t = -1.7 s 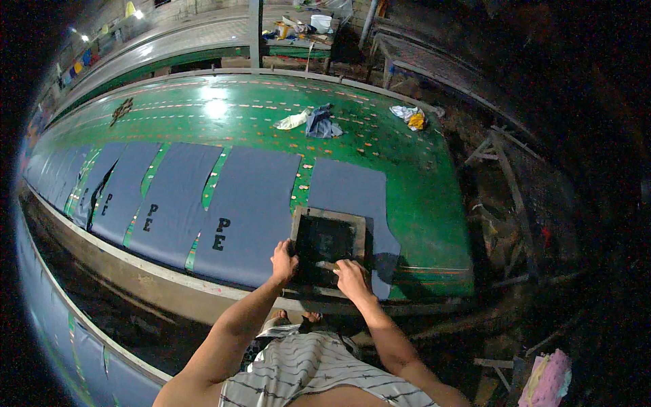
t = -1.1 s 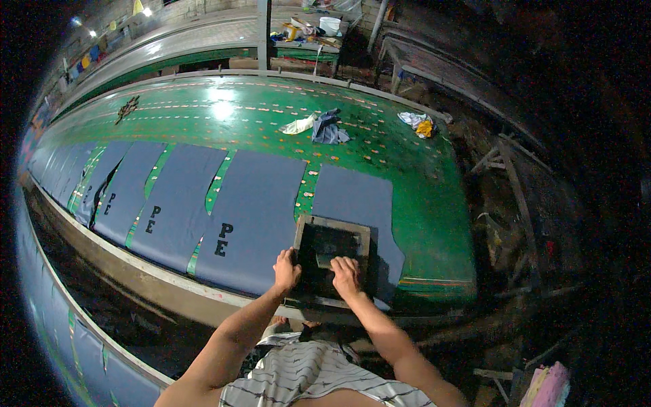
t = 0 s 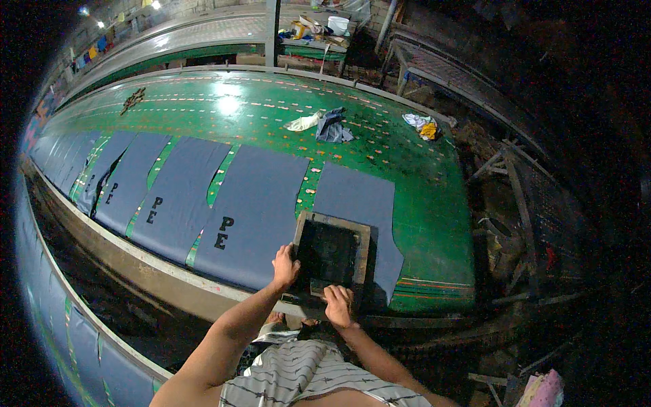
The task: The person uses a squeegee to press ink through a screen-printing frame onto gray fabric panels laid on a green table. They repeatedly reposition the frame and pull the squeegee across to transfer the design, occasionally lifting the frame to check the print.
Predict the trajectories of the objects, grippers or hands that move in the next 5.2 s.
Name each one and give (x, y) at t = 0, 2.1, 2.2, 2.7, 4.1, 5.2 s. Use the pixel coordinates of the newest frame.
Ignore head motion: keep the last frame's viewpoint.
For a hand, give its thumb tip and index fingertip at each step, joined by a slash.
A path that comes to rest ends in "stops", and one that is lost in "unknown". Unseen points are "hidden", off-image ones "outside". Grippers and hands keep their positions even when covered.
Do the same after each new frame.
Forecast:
wooden screen-printing frame: (330, 259) (105, 317) (105, 317) (99, 325) outside outside
ink-stained squeegee: (328, 290) (127, 318) (126, 317) (116, 318) (164, 401) outside
left hand: (296, 262)/(291, 243) (118, 349)/(109, 351) (119, 348)/(109, 351) (114, 353)/(106, 359) outside outside
right hand: (326, 297)/(326, 290) (108, 290)/(110, 281) (107, 290)/(110, 281) (97, 293)/(100, 288) (134, 402)/(135, 396) outside

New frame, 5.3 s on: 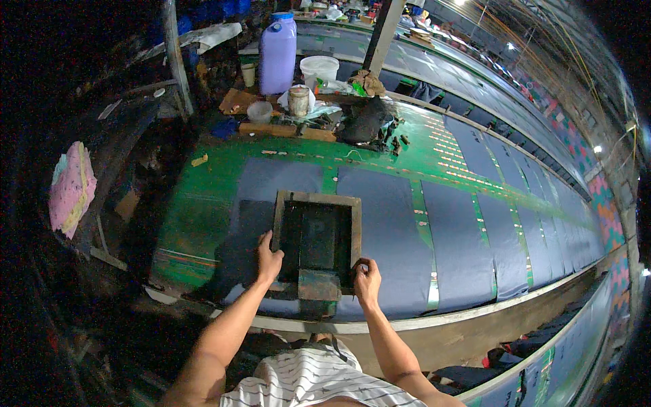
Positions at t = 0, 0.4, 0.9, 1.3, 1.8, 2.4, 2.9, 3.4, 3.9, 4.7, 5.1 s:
wooden screen-printing frame: (316, 243) (276, 248) (258, 257) (257, 261) (255, 260) (258, 262) (258, 261) (257, 261) (256, 262) (268, 256) (341, 261)
ink-stained squeegee: (319, 285) (275, 287) (258, 295) (258, 300) (258, 298) (253, 288) (252, 278) (259, 235) (252, 268) (268, 301) (343, 303)
left hand: (278, 251)/(270, 231) (241, 252)/(236, 231) (226, 262)/(223, 242) (226, 266)/(220, 247) (226, 264)/(219, 245) (226, 266)/(222, 247) (224, 266)/(220, 246) (225, 266)/(219, 247) (224, 267)/(219, 248) (234, 264)/(228, 241) (300, 269)/(293, 247)
right hand: (360, 265)/(361, 259) (315, 273)/(318, 268) (296, 280)/(299, 274) (293, 285)/(296, 280) (290, 282)/(293, 278) (258, 304)/(254, 283) (259, 292)/(255, 275) (265, 245)/(262, 231) (262, 279)/(257, 268) (305, 280)/(309, 280) (382, 283)/(382, 281)

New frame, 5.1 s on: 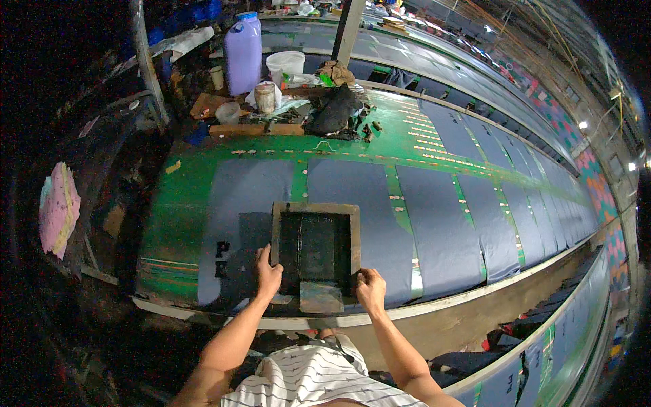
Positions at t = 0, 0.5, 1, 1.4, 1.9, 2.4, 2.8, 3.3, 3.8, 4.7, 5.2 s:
wooden screen-printing frame: (315, 254) (341, 261) (338, 262) (337, 262) (337, 263) (336, 263) (337, 263) (337, 262) (336, 264) (416, 251) (431, 256)
ink-stained squeegee: (321, 297) (347, 300) (344, 299) (343, 300) (346, 286) (345, 298) (342, 251) (342, 235) (344, 300) (423, 285) (436, 287)
left hand: (276, 266)/(267, 244) (304, 273)/(294, 252) (302, 274)/(292, 253) (300, 272)/(291, 252) (301, 272)/(292, 252) (299, 273)/(291, 253) (302, 274)/(293, 255) (301, 273)/(293, 255) (300, 273)/(292, 254) (383, 265)/(373, 245) (399, 269)/(392, 251)
right hand: (359, 274)/(360, 271) (382, 279)/(380, 277) (379, 279)/(378, 278) (378, 278)/(378, 275) (352, 298)/(352, 285) (354, 311)/(350, 295) (350, 265)/(345, 251) (348, 240)/(346, 232) (353, 314)/(348, 297) (454, 257)/(449, 267) (464, 262)/(459, 272)

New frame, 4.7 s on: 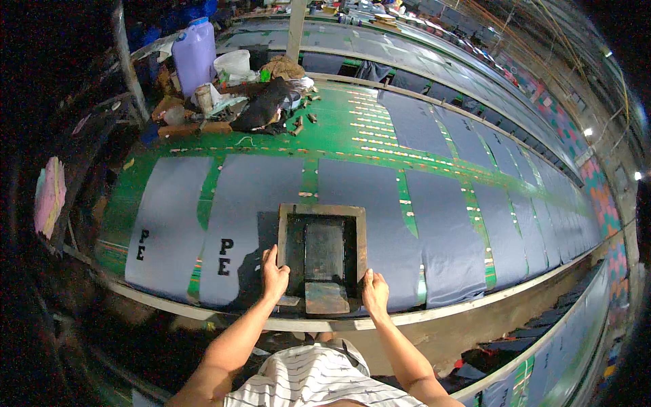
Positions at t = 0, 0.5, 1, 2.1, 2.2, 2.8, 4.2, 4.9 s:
wooden screen-printing frame: (321, 257) (346, 265) (347, 265) (345, 268) (345, 267) (343, 266) (423, 259) (436, 263)
ink-stained squeegee: (327, 298) (350, 303) (351, 303) (349, 254) (349, 251) (349, 247) (429, 294) (441, 294)
left hand: (283, 269)/(274, 245) (306, 276)/(299, 254) (308, 275)/(300, 254) (308, 277)/(300, 257) (309, 276)/(300, 255) (308, 275)/(299, 255) (388, 271)/(380, 250) (407, 274)/(400, 256)
right hand: (368, 269)/(366, 281) (388, 277)/(387, 288) (388, 279)/(391, 278) (358, 270)/(354, 257) (358, 266)/(354, 253) (359, 262)/(357, 254) (454, 275)/(453, 274) (463, 277)/(461, 278)

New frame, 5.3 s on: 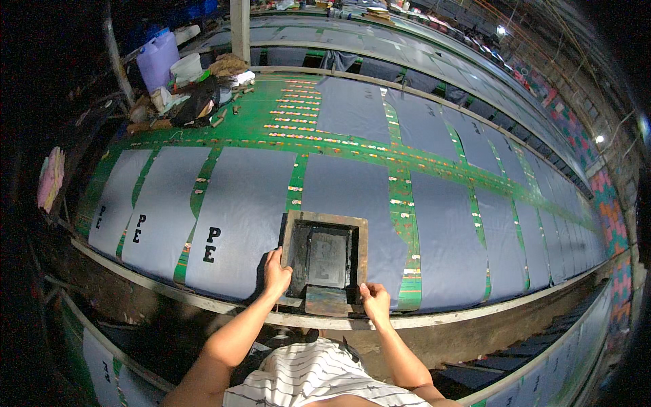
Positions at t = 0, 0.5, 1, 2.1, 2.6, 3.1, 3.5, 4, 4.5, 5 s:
wooden screen-printing frame: (324, 261) (323, 262) (323, 260) (324, 260) (324, 263) (323, 262) (334, 253) (418, 260) (433, 267) (434, 267)
ink-stained squeegee: (327, 300) (325, 300) (331, 287) (330, 227) (326, 276) (327, 301) (336, 299) (426, 297) (440, 302) (441, 301)
left hand: (286, 268)/(280, 248) (286, 268)/(280, 248) (285, 268)/(280, 247) (286, 268)/(281, 248) (287, 268)/(281, 249) (286, 266)/(281, 247) (291, 260)/(287, 236) (380, 267)/(375, 246) (403, 275)/(399, 256) (405, 276)/(399, 258)
right hand: (362, 285)/(366, 286) (334, 316)/(336, 296) (343, 299)/(342, 290) (338, 237)/(338, 230) (337, 291)/(332, 276) (354, 290)/(366, 279) (371, 280)/(375, 279) (449, 278)/(448, 276) (460, 283)/(458, 283) (461, 282)/(459, 284)

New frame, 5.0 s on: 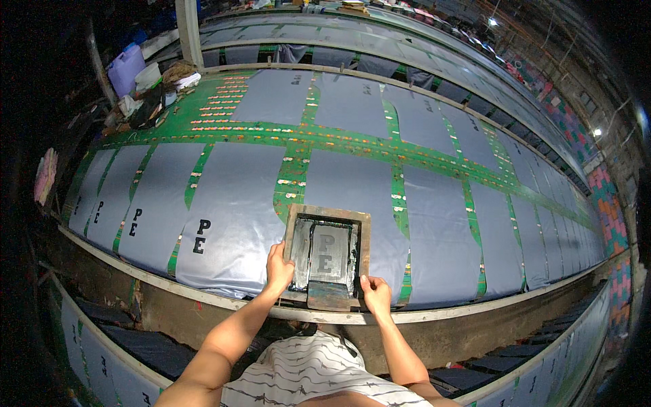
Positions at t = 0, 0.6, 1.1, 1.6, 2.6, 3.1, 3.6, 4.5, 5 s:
wooden screen-printing frame: (327, 255) (325, 256) (326, 256) (326, 256) (326, 257) (330, 254) (416, 255) (428, 262) (424, 262)
ink-stained squeegee: (329, 296) (326, 295) (330, 291) (331, 234) (328, 296) (336, 299) (425, 293) (437, 297) (442, 295)
left hand: (289, 261)/(284, 241) (287, 262)/(283, 242) (289, 262)/(284, 242) (289, 262)/(284, 243) (289, 262)/(285, 243) (291, 261)/(286, 238) (380, 263)/(375, 241) (397, 271)/(393, 253) (396, 271)/(390, 253)
right hand: (362, 277)/(367, 279) (332, 305)/(339, 288) (339, 301)/(337, 293) (338, 247)/(335, 237) (333, 310)/(332, 296) (367, 279)/(371, 280) (445, 273)/(446, 274) (455, 281)/(455, 285) (442, 306)/(442, 294)

